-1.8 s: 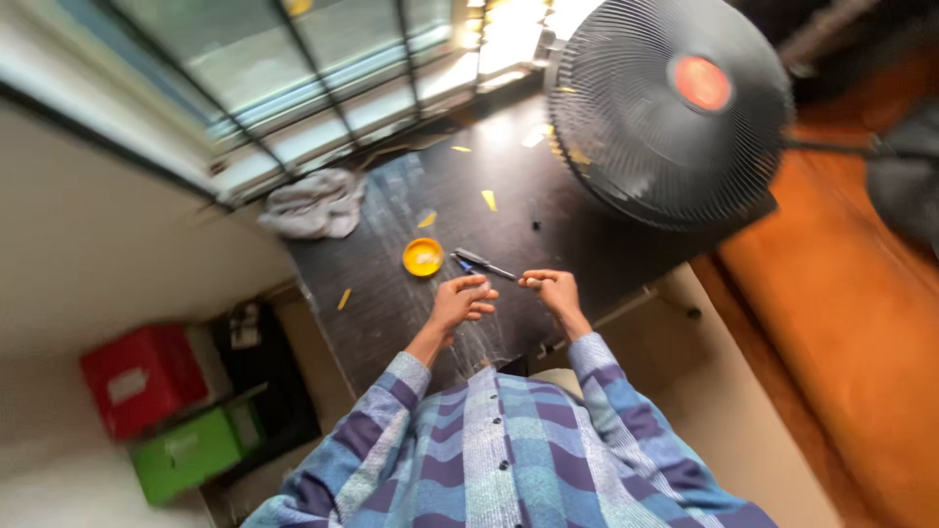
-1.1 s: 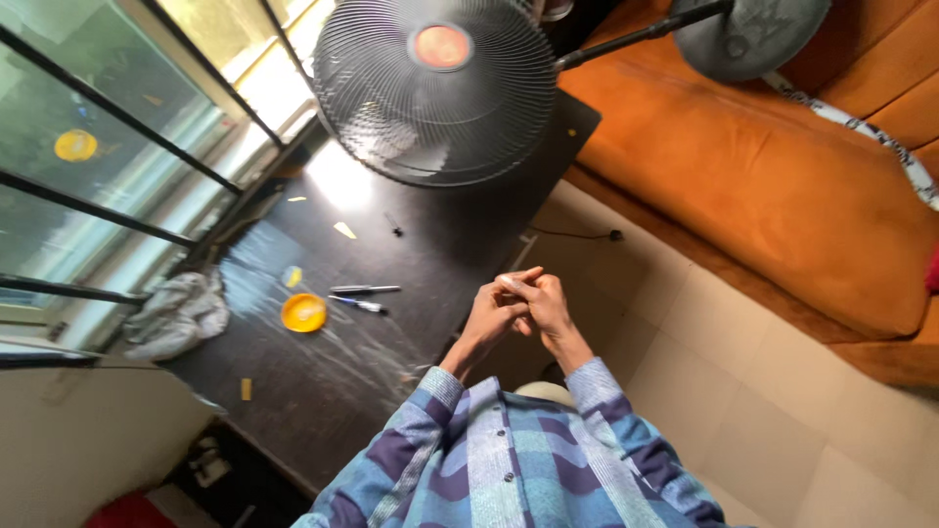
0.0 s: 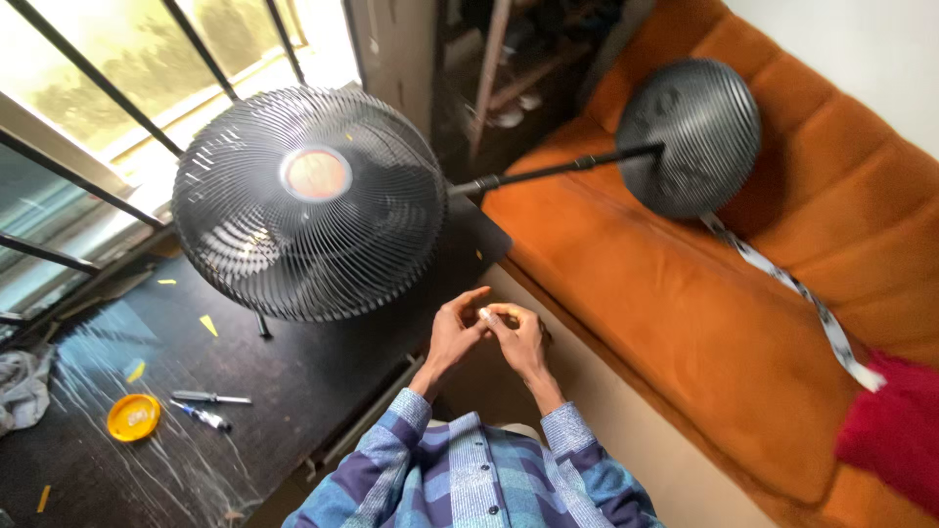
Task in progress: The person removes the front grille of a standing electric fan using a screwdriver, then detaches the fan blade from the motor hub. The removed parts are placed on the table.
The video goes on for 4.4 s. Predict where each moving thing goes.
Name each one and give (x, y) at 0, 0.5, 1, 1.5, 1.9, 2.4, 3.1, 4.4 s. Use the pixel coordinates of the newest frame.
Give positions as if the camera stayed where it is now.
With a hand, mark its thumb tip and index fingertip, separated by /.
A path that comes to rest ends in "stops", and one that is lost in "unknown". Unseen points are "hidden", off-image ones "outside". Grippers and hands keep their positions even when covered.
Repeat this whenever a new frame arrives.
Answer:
black front fan grille with orange badge: (312, 191) (312, 191) (369, 186) (374, 185) (376, 186) (377, 180) (373, 182) (379, 233)
left hand: (489, 318)/(489, 291) (329, 224)/(314, 206) (326, 253)/(277, 268) (343, 255)/(302, 273) (352, 256)/(309, 274) (359, 246)/(317, 263) (346, 262)/(300, 284) (391, 328)/(348, 365)
right hand: (484, 313)/(485, 311) (430, 189)/(438, 160) (429, 147)/(429, 108) (432, 142)/(425, 103) (429, 137)/(424, 104) (426, 120)/(418, 98) (434, 128)/(428, 91) (439, 131)/(415, 100)

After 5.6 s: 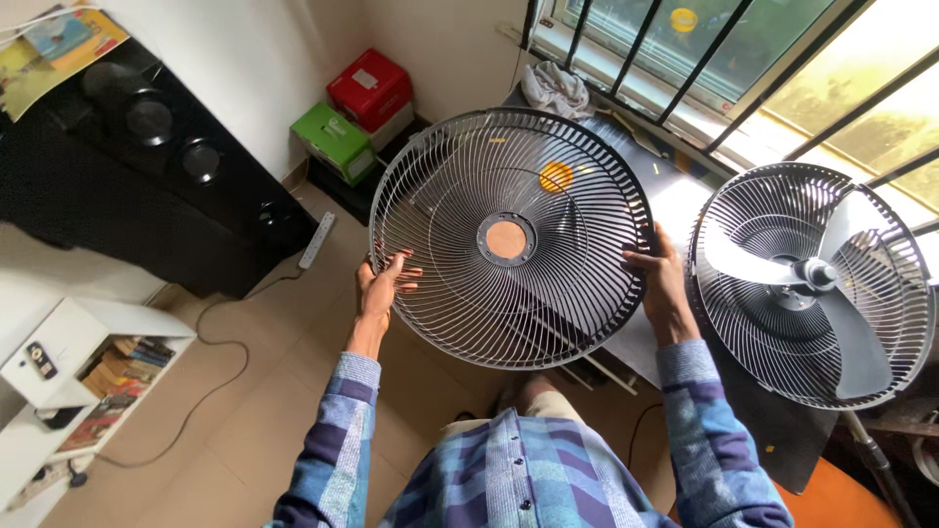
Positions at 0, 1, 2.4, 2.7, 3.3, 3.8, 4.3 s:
black front fan grille with orange badge: (508, 238) (490, 182) (507, 170) (494, 165) (500, 189) (519, 182) (523, 179)
small yellow dish: (556, 177) (556, 177) (563, 200) (569, 203) (621, 203) stops
left hand: (398, 255)/(403, 252) (440, 243)/(422, 212) (443, 203)/(433, 170) (434, 201)/(421, 169) (440, 219)/(432, 189) (470, 231)/(451, 253) (580, 247)/(581, 252)
right hand: (632, 258)/(647, 223) (598, 218)/(598, 218) (561, 225)/(570, 213) (565, 214)/(571, 206) (619, 211)/(623, 212) (587, 239)/(587, 246) (601, 281)/(600, 283)

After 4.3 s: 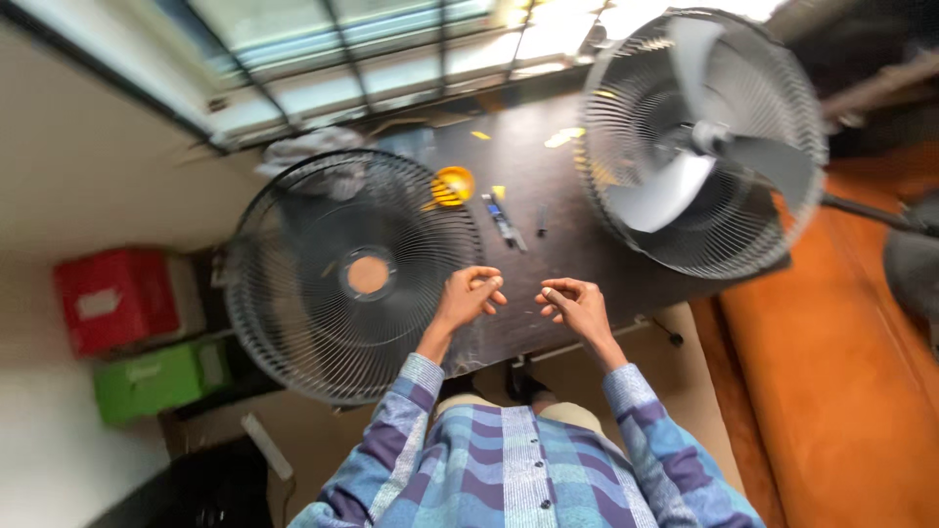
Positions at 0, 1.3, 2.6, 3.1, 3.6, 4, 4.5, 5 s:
grey three-wing fan blade: (709, 139) (709, 139) (718, 94) (713, 102) (736, 86) (723, 98) (710, 97) (707, 99)
round dark blade cap nut: (710, 135) (710, 135) (728, 86) (722, 88) (715, 87) (719, 90) (723, 88) (716, 93)
left hand: (498, 279)/(498, 274) (855, 289)/(850, 292) (733, 128)/(714, 110) (774, 132)/(738, 135) (753, 112)/(744, 97) (727, 128)/(715, 82) (718, 140)/(692, 110) (731, 142)/(699, 120)
right hand: (547, 289)/(543, 284) (873, 257)/(845, 245) (747, 84)/(743, 72) (732, 86)/(743, 77) (721, 73)/(740, 77) (723, 84)/(740, 78) (743, 89)/(730, 77) (721, 79)/(743, 79)

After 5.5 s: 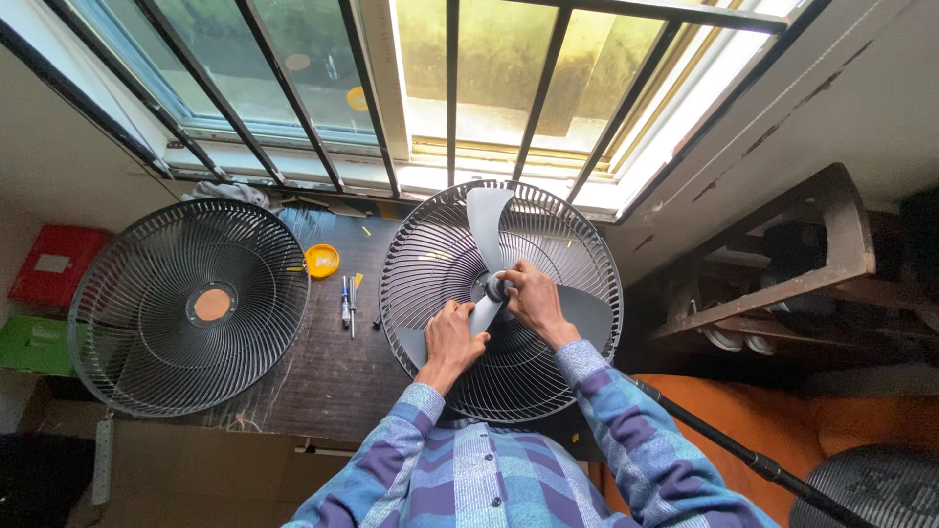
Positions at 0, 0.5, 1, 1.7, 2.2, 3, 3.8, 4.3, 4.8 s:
round dark blade cap nut: (500, 286) (502, 287) (506, 287) (508, 288) (505, 285) (506, 287) (506, 286) (508, 283) (515, 273)
right hand: (509, 291)/(500, 277) (496, 281)/(522, 286) (511, 295)/(504, 281) (524, 274)/(526, 284) (520, 296)/(510, 270) (498, 284)/(524, 288) (499, 282)/(525, 287) (507, 294)/(514, 278) (504, 269)/(519, 277)

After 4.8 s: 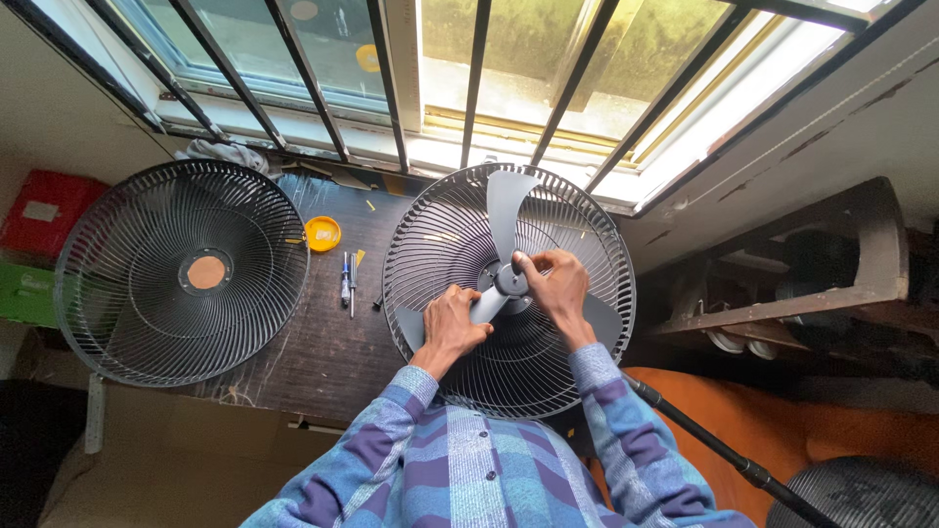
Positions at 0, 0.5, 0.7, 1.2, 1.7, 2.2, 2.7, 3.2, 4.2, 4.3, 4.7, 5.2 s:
grey three-wing fan blade: (511, 279) (517, 277) (517, 277) (517, 277) (517, 277) (517, 277) (510, 285) (511, 284) (388, 283) (339, 288) (234, 308) (223, 298)
round dark blade cap nut: (525, 264) (445, 284) (388, 305) (350, 313) (340, 239) (319, 231) stops
left hand: (492, 329)/(477, 296) (430, 315)/(409, 278) (381, 316)/(369, 294) (351, 315)/(351, 308) (330, 229)/(354, 235) (365, 269)/(364, 260) (480, 317)/(467, 292) (493, 326)/(478, 295) (394, 331)/(366, 312) (357, 331)/(328, 318) (263, 334)/(245, 340) (281, 323)/(248, 318)
right hand: (515, 260)/(530, 268) (460, 282)/(438, 288) (403, 303)/(384, 310) (386, 305)/(380, 303) (410, 298)/(405, 295) (415, 298)/(411, 293) (522, 307)/(531, 277) (534, 305)/(533, 276) (427, 308)/(433, 260) (397, 311)/(400, 262) (331, 323)/(324, 283) (356, 312)/(356, 281)

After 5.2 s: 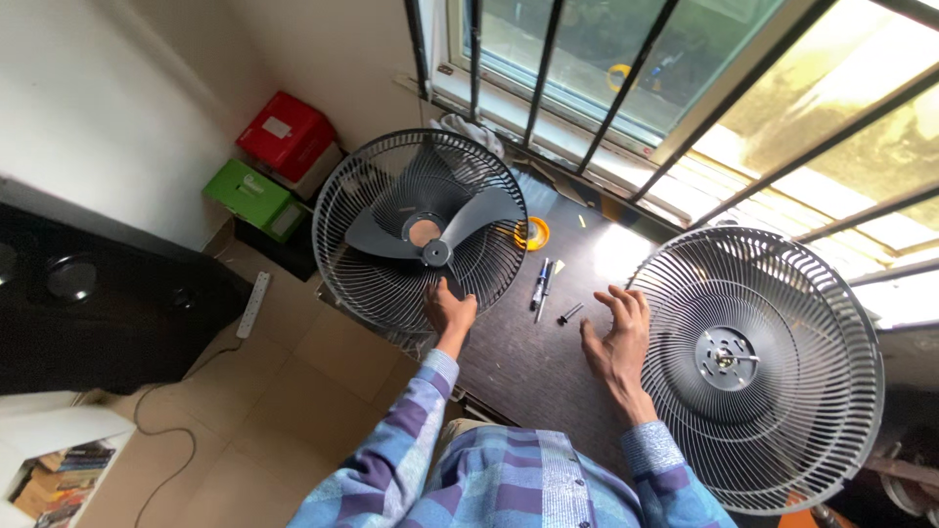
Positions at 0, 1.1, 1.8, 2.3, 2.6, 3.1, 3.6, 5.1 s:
black-handled screwdriver: (544, 292) (544, 292) (544, 292) (542, 282) (570, 261) (753, 375) (769, 401) (744, 395)
left hand: (471, 296)/(444, 278) (587, 358)/(583, 330) (546, 324)/(535, 322) (536, 316)/(532, 316) (558, 299)/(553, 298) (688, 377)/(684, 371) (698, 394)/(699, 381) (693, 398)/(697, 383)
right hand: (587, 323)/(599, 295) (683, 369)/(683, 361) (650, 361)/(668, 357) (644, 364)/(659, 367) (645, 363)/(657, 366) (725, 368)/(713, 361) (749, 391)/(749, 388) (743, 383)/(747, 390)

